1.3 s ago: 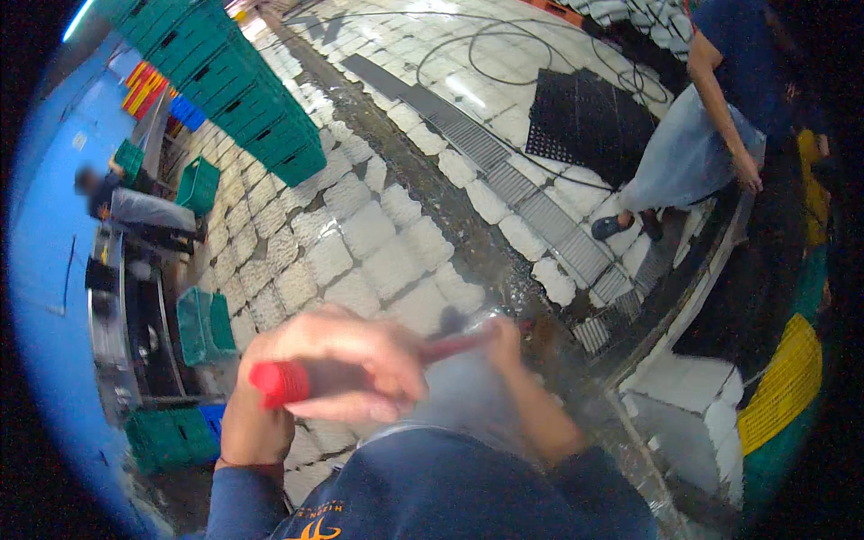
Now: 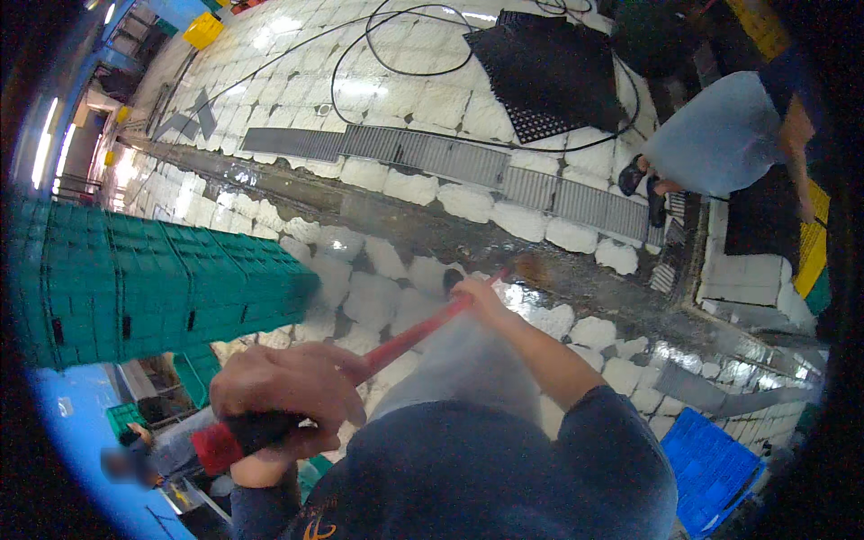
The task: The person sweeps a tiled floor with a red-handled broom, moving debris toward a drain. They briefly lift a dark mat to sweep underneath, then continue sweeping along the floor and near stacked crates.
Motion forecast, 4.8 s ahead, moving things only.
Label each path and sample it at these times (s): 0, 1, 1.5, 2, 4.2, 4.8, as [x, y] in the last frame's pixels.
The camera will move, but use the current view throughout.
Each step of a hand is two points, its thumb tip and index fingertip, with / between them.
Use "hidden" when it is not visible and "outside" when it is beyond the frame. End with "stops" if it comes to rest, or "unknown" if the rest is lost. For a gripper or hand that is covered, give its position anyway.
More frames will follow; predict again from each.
red-handled broom: [421, 331] [209, 216] [198, 226] [374, 217] [415, 192] [375, 235]
left hand: [339, 450]/[320, 425] [123, 204]/[124, 190] unknown
right hand: [458, 300]/[455, 295] [261, 217]/[262, 215] [209, 227]/[211, 217] [397, 238]/[404, 229] [427, 205]/[439, 197] [425, 250]/[426, 239]

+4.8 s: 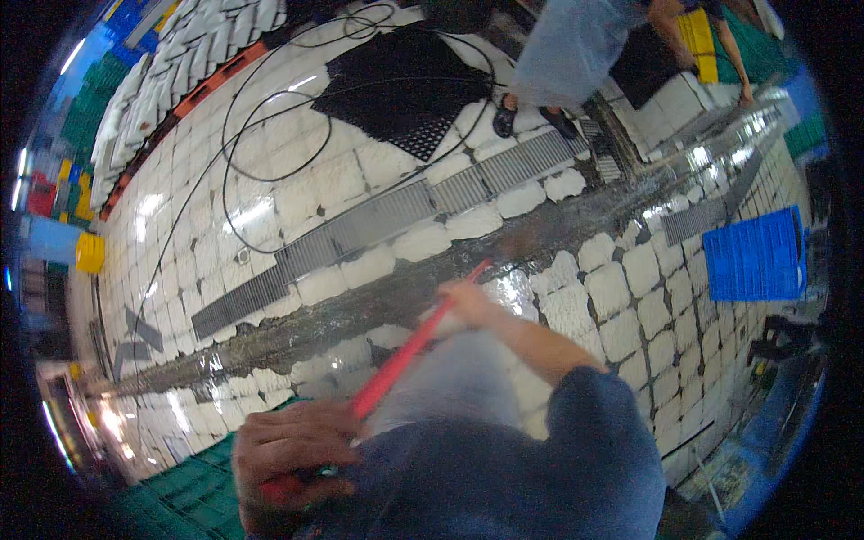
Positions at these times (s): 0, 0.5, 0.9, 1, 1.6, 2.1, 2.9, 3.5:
red-handled broom: [427, 328] [250, 431] [285, 465] [261, 455] [218, 425] [213, 452] [361, 378] [268, 505]
left hand: [363, 487]/[350, 454] outside unknown
right hand: [447, 306]/[441, 297] [283, 406]/[273, 399] [291, 460]/[276, 448] [303, 454]/[291, 444] [254, 408]/[254, 403] [221, 444]/[214, 437] [395, 347]/[391, 342] [380, 437]/[370, 420]

